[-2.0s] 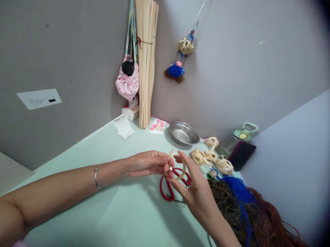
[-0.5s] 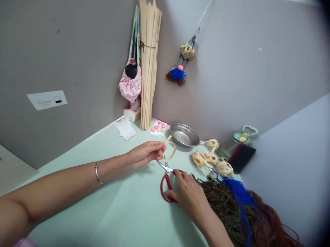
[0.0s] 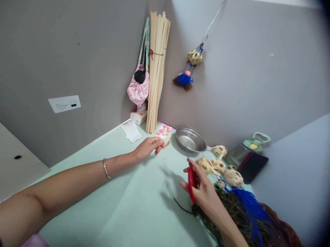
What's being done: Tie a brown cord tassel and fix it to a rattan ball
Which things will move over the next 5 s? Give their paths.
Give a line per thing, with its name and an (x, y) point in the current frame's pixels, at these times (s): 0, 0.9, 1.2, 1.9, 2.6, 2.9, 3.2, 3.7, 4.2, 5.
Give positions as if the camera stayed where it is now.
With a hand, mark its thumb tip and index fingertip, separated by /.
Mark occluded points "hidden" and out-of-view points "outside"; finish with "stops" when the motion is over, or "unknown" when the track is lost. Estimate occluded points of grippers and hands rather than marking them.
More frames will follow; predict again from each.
bamboo strip loop: (167, 141) (169, 161) (174, 170) (180, 170) (180, 157) (180, 158) (179, 161) (177, 155) (177, 163) (175, 162)
red-handled scissors: (191, 175) (180, 183) (179, 190) stops
brown thread spool: (220, 185) (220, 185) (220, 185) (220, 185) (213, 173) (196, 166) (184, 168) (182, 167) (180, 171) (176, 172)
short bamboo strip offcut: hidden hidden (172, 178) (218, 173) (197, 171) hidden hidden hidden hidden hidden
left hand: (164, 140)/(163, 148) (168, 150)/(163, 156) (174, 165)/(169, 174) (177, 168)/(175, 177) (176, 158)/(177, 166) (177, 160)/(179, 168) (177, 165)/(180, 173) (174, 158)/(176, 165) (176, 165)/(177, 171) (175, 165)/(174, 171)
right hand: (185, 179)/(188, 161) (179, 183)/(179, 180) (184, 172)/(179, 174) (218, 176)/(217, 176) (222, 172)/(219, 168) (205, 169)/(204, 166) (183, 174)/(185, 164) (185, 171)/(184, 166) (182, 171)/(181, 166) (173, 174)/(176, 170)

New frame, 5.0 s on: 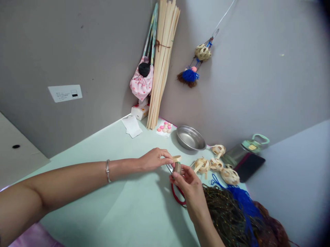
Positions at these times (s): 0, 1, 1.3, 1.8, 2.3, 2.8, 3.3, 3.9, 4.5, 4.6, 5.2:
bamboo strip loop: (176, 158) (177, 156) (173, 142) (169, 123) (165, 114) (165, 114) (164, 114) (159, 108) (164, 112) (164, 113) (171, 125)
red-handled scissors: (177, 188) (177, 188) (177, 188) (178, 185) (184, 181) (157, 186) (153, 187) (205, 157) (156, 159) (158, 159) (154, 168)
brown thread spool: (177, 169) (178, 169) (169, 173) (157, 171) (157, 171) (157, 171) (157, 171) (157, 171) (157, 171) (157, 171) (188, 158)
left hand: (176, 162)/(175, 168) (175, 157)/(174, 162) (171, 141)/(172, 147) (163, 119)/(166, 127) (160, 110)/(162, 120) (159, 112)/(163, 124) (158, 112)/(162, 125) (152, 105)/(157, 118) (157, 111)/(160, 123) (156, 112)/(160, 124) (167, 124)/(168, 136)
right hand: (174, 171)/(176, 166) (182, 167)/(179, 163) (171, 174)/(169, 172) (184, 188)/(180, 179) (181, 186)/(182, 164) (160, 190)/(159, 169) (156, 188)/(154, 171) (208, 161)/(226, 146) (158, 173)/(159, 158) (158, 174)/(156, 159) (184, 163)/(183, 161)

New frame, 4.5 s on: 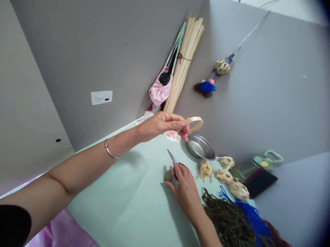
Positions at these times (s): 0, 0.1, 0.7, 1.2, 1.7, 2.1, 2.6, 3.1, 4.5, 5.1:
bamboo strip loop: (193, 125) (193, 126) (197, 137) (183, 146) (179, 178) (178, 174) (175, 174) (173, 165) (170, 169) (169, 166)
red-handled scissors: (176, 165) (178, 166) (180, 175) stops
brown thread spool: (169, 176) (169, 176) (202, 167) hidden hidden hidden (210, 195) stops
left hand: (188, 123)/(187, 134) (187, 124)/(187, 134) (195, 136)/(193, 146) (183, 145)/(180, 152) (179, 172)/(175, 180) (178, 174)/(176, 181) (177, 162)/(174, 169) (173, 160)/(168, 168) (172, 161)/(167, 168) (170, 157)/(166, 165)
right hand: (170, 178)/(171, 163) (169, 179)/(168, 165) (198, 172)/(196, 169) (192, 169)/(188, 174) (187, 177)/(186, 188) (184, 182)/(181, 189) (192, 171)/(186, 167) (176, 173)/(173, 176) (173, 173)/(172, 165) (171, 172)/(169, 178)

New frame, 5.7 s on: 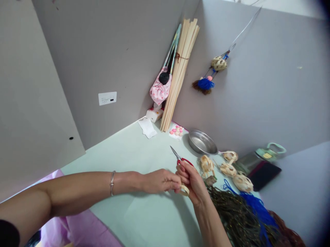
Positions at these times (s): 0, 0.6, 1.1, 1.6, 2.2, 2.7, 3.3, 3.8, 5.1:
bamboo strip loop: (184, 190) (173, 165) (175, 159) (186, 196) (173, 163) (177, 157) (185, 172) (171, 163) (176, 161)
left hand: (183, 187)/(176, 194) (175, 154)/(173, 162) (174, 152)/(171, 161) (182, 195)/(180, 204) (174, 154)/(177, 162) (175, 154)/(173, 162) (182, 169)/(181, 176) (173, 154)/(177, 159) (174, 154)/(176, 158)
right hand: (182, 160)/(187, 172) (180, 164)/(176, 157) (175, 168)/(171, 169) (184, 161)/(190, 174) (176, 165)/(174, 161) (174, 170)/(169, 171) (179, 163)/(181, 170) (172, 164)/(173, 160) (194, 157)/(191, 160)

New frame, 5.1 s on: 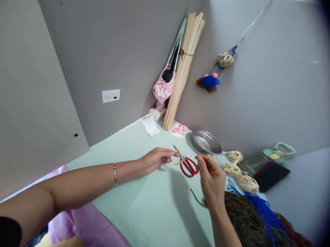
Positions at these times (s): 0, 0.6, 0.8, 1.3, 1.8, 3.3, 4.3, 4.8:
bamboo strip loop: (179, 159) (177, 156) (178, 159) (182, 167) (178, 159) (178, 162) (179, 167) (178, 181)
left hand: (177, 152)/(179, 157) (177, 154)/(175, 161) (177, 164)/(176, 169) (180, 163)/(177, 169) (178, 156)/(175, 163) (175, 154)/(179, 158) (180, 160)/(179, 167) (185, 178)/(180, 180)
right hand: (197, 156)/(194, 159) (179, 165)/(173, 166) (172, 172)/(169, 180) (200, 160)/(197, 168) (177, 163)/(173, 165) (196, 156)/(192, 158) (184, 169)/(182, 174) (185, 172)/(181, 175)

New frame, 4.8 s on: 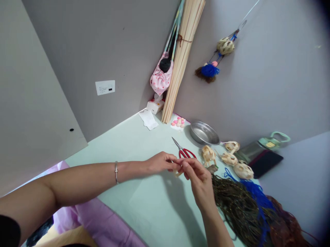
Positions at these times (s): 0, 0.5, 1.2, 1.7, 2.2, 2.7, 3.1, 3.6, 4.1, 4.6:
bamboo strip loop: (178, 171) (176, 172) (180, 177) (170, 175) (170, 171) (173, 170) (173, 175) (171, 170) (175, 162) (177, 165)
left hand: (184, 168)/(180, 170) (176, 165)/(174, 169) (174, 173)/(175, 166) (177, 163)/(176, 164) (179, 165)/(179, 164) (183, 169)/(180, 168) (182, 173)/(182, 161) (181, 162)/(179, 163) (178, 150)/(175, 152) (181, 155)/(176, 156)
right hand: (184, 163)/(180, 165) (188, 161)/(186, 168) (187, 163)/(186, 169) (177, 167)/(176, 167) (179, 165)/(178, 167) (182, 166)/(185, 168) (182, 166)/(181, 164) (183, 166)/(180, 160) (186, 163)/(184, 164) (190, 163)/(191, 169)

